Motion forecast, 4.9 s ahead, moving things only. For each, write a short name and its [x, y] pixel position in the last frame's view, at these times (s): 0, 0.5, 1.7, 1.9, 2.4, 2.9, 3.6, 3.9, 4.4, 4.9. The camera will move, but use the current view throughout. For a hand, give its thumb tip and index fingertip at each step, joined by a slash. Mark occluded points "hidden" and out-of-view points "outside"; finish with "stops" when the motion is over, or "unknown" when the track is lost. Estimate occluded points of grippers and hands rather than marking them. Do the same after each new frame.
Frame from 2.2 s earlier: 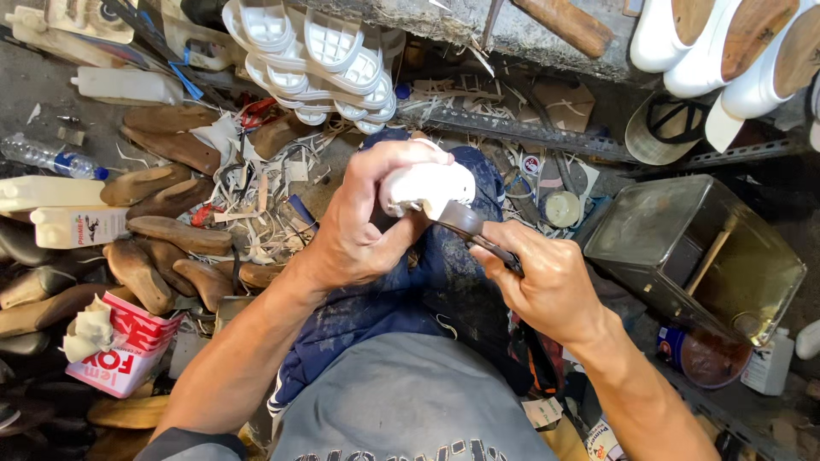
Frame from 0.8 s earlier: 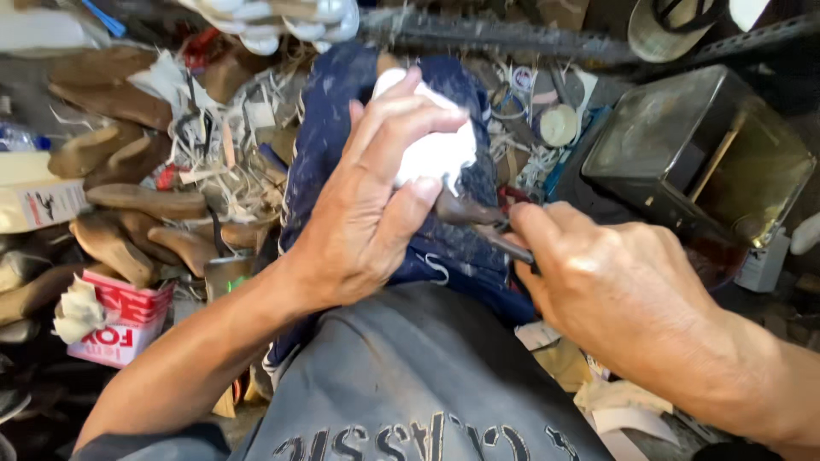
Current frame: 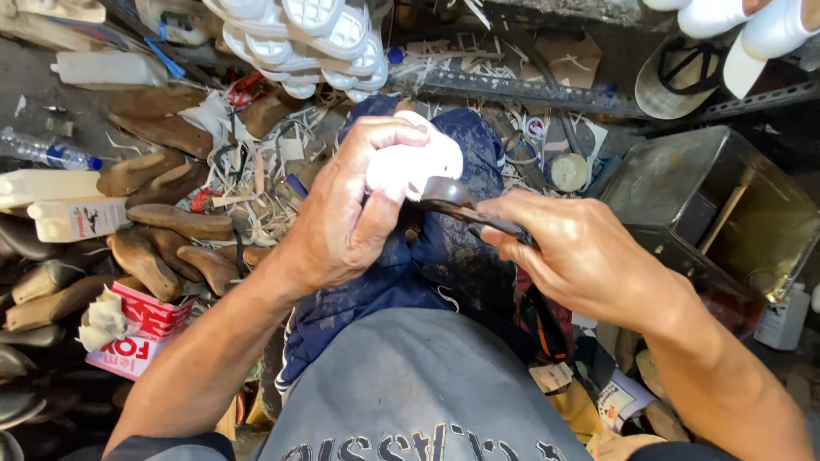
white shoe on wooden last: [416, 156] [416, 156] [420, 158] [422, 167] [414, 141] [418, 145] [422, 165] [435, 193] [428, 186] [417, 189]
metal lasting pincers: [477, 215] [481, 216] [459, 240] [451, 245] [447, 198] [426, 229] [464, 257] [486, 285] [467, 284] [450, 283]
left hand: [399, 186]/[419, 144] [403, 182]/[423, 140] [409, 189]/[424, 143] [408, 196]/[424, 158] [391, 155]/[396, 117] [392, 169]/[399, 132] [405, 213]/[407, 165] [429, 260]/[429, 214] [412, 255]/[414, 207] [402, 255]/[405, 208]
right hand: [499, 247]/[480, 220] [500, 225]/[489, 199] [475, 262]/[467, 233] [466, 266]/[460, 234] [455, 225]/[446, 212] [417, 250]/[420, 252] [461, 286]/[455, 239] [484, 317]/[477, 272] [461, 295]/[465, 274] [432, 299]/[435, 306]

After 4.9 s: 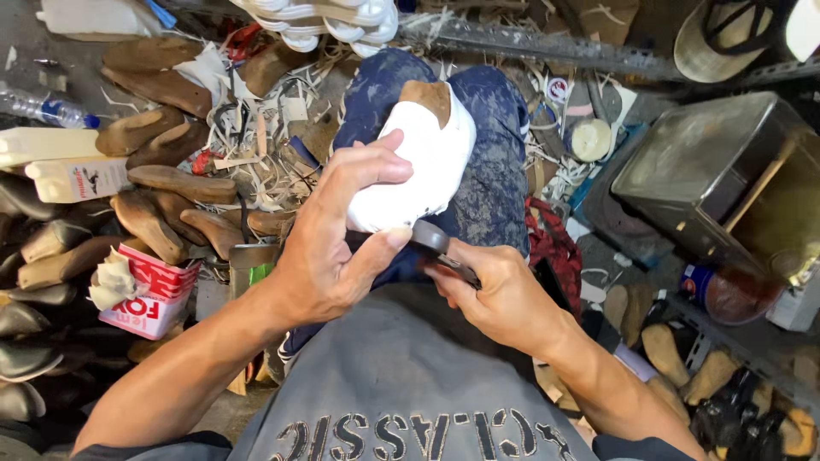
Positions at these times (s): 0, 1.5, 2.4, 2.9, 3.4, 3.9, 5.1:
white shoe on wooden last: [418, 159] [424, 169] [421, 166] [416, 164] [406, 157] [401, 152] [396, 153]
metal lasting pincers: [454, 261] [500, 281] stops
left hand: [401, 234]/[404, 180] [385, 159]/[385, 139] [381, 156]/[383, 134] [379, 158]/[375, 133] [385, 171]/[380, 132] [383, 170]/[380, 133] [379, 170]/[373, 137]
right hand: [435, 277]/[438, 284] outside outside outside [394, 180]/[380, 143] [382, 183]/[383, 139] [388, 184]/[375, 141]

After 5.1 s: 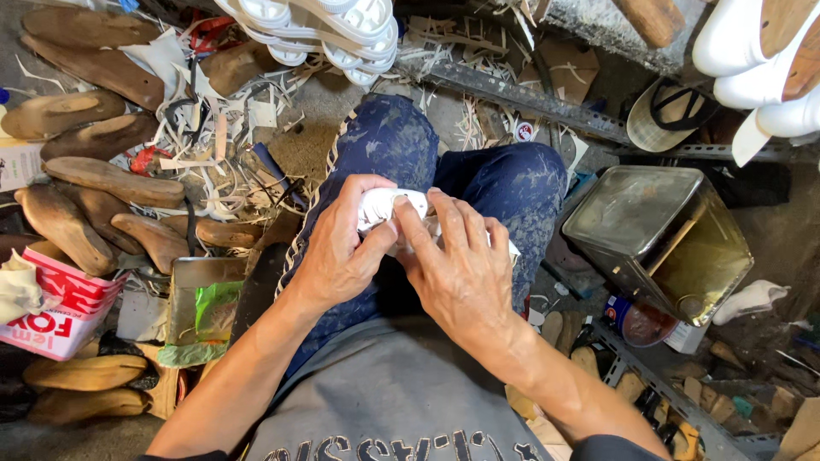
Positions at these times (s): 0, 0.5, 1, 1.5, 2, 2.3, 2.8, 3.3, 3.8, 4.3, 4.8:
white shoe on wooden last: [413, 215] [415, 218] [419, 227] [461, 305] [509, 417] [448, 321] [409, 221] [404, 213] [426, 199] [444, 238] [438, 258]
left hand: [395, 232]/[390, 194] [398, 232]/[393, 195] [385, 245]/[388, 198] [443, 349]/[451, 286] outside [437, 299]/[478, 282] [369, 190]/[424, 192] [363, 185]/[423, 188] [393, 235]/[416, 200] [419, 205]/[466, 207] [405, 235]/[467, 247]
right hand: [402, 246]/[399, 207] [427, 245]/[404, 211] [448, 268]/[441, 236] [510, 291]/[503, 286] [528, 242]/[490, 263] [518, 170]/[487, 158] [532, 175]/[519, 171] [510, 166]/[502, 160] [599, 181]/[595, 155] [537, 321]/[525, 267] [470, 360]/[482, 294]

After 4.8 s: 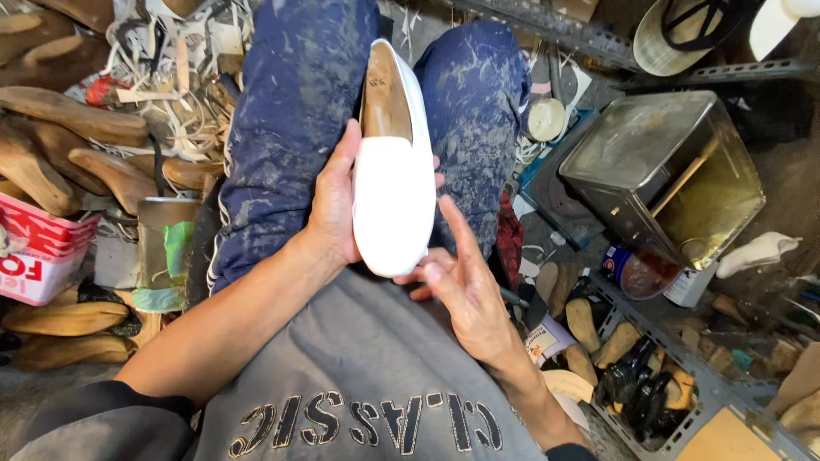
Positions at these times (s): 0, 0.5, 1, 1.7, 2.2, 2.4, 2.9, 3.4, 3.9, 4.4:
white shoe on wooden last: [395, 164] [389, 159] [391, 157] [386, 163] [395, 164] [395, 162] [371, 141] [365, 176] [200, 154] [310, 176]
left hand: [352, 131]/[431, 154] [349, 129]/[425, 151] [381, 129]/[419, 141] [355, 125]/[410, 150] [366, 135]/[420, 153] [375, 142]/[417, 147] [340, 96]/[404, 129] [323, 135]/[420, 149] [227, 191]/[347, 115] [267, 214]/[373, 156]
right hand: [428, 273]/[448, 208] [403, 257]/[438, 188] [405, 242]/[443, 181] [416, 253]/[443, 190] [412, 255]/[437, 209] [410, 245]/[437, 203] [473, 231]/[501, 179] [451, 210]/[501, 168] [457, 210]/[506, 168] [450, 207]/[503, 166]

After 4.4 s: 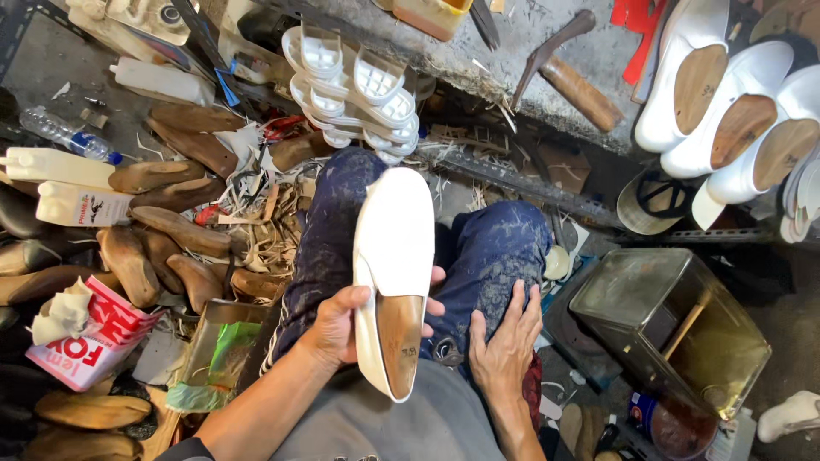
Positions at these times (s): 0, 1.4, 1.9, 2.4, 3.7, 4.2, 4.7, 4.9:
white shoe on wooden last: [393, 279] [415, 249] [413, 248] [414, 248] [408, 230] [412, 254] stops
metal lasting pincers: [450, 353] [450, 353] [450, 353] [450, 353] [443, 334] [456, 350] [459, 360] [455, 353]
left hand: [368, 299]/[432, 271] [379, 213]/[433, 221] [377, 215]/[429, 221] [378, 215]/[430, 222] [408, 281]/[426, 227] [433, 307]/[442, 277] [438, 315]/[443, 284] [432, 305]/[436, 275]
right hand: [480, 318]/[522, 289] [491, 306]/[531, 279] [488, 305]/[530, 278] [489, 305]/[529, 277] [447, 366]/[441, 386] [471, 392]/[464, 339] [470, 393]/[472, 354] [464, 377]/[465, 348]

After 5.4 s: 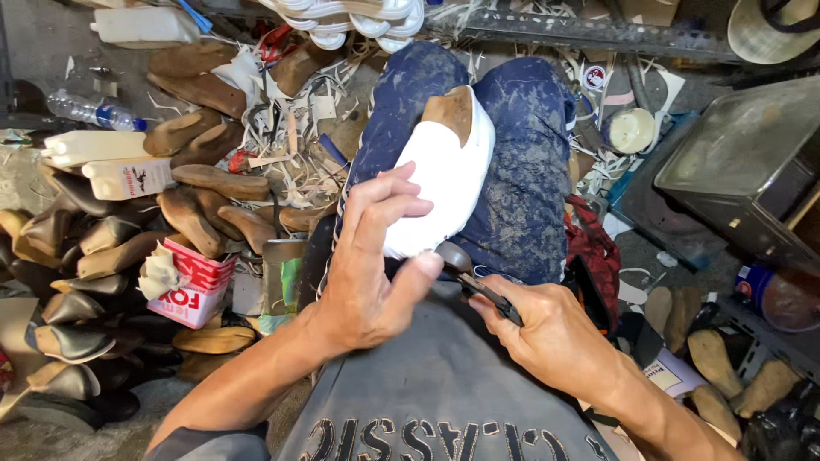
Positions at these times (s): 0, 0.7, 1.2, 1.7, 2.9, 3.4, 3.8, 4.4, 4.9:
white shoe on wooden last: [442, 173] [598, 125] [598, 125] hidden [447, 146] [457, 128] [451, 128] [481, 141] [461, 166]
metal lasting pincers: [482, 288] [487, 279] [530, 280] [530, 280] [532, 264] [593, 303] [529, 250] [556, 304] [533, 285]
left hand: [429, 261]/[425, 214] [439, 201]/[447, 146] [452, 168]/[430, 112] [438, 156]/[407, 106] [517, 230]/[413, 90] [504, 210]/[456, 141] [438, 208]/[476, 139] [480, 228]/[512, 162] [476, 117]/[493, 72]
right hand: [477, 311]/[477, 306] [494, 302]/[507, 283] [587, 175]/[593, 164] [565, 140]/[576, 135] [548, 291]/[563, 274] [564, 308]/[529, 297] [518, 290]/[518, 248] [554, 340]/[511, 321] [530, 291]/[536, 261]

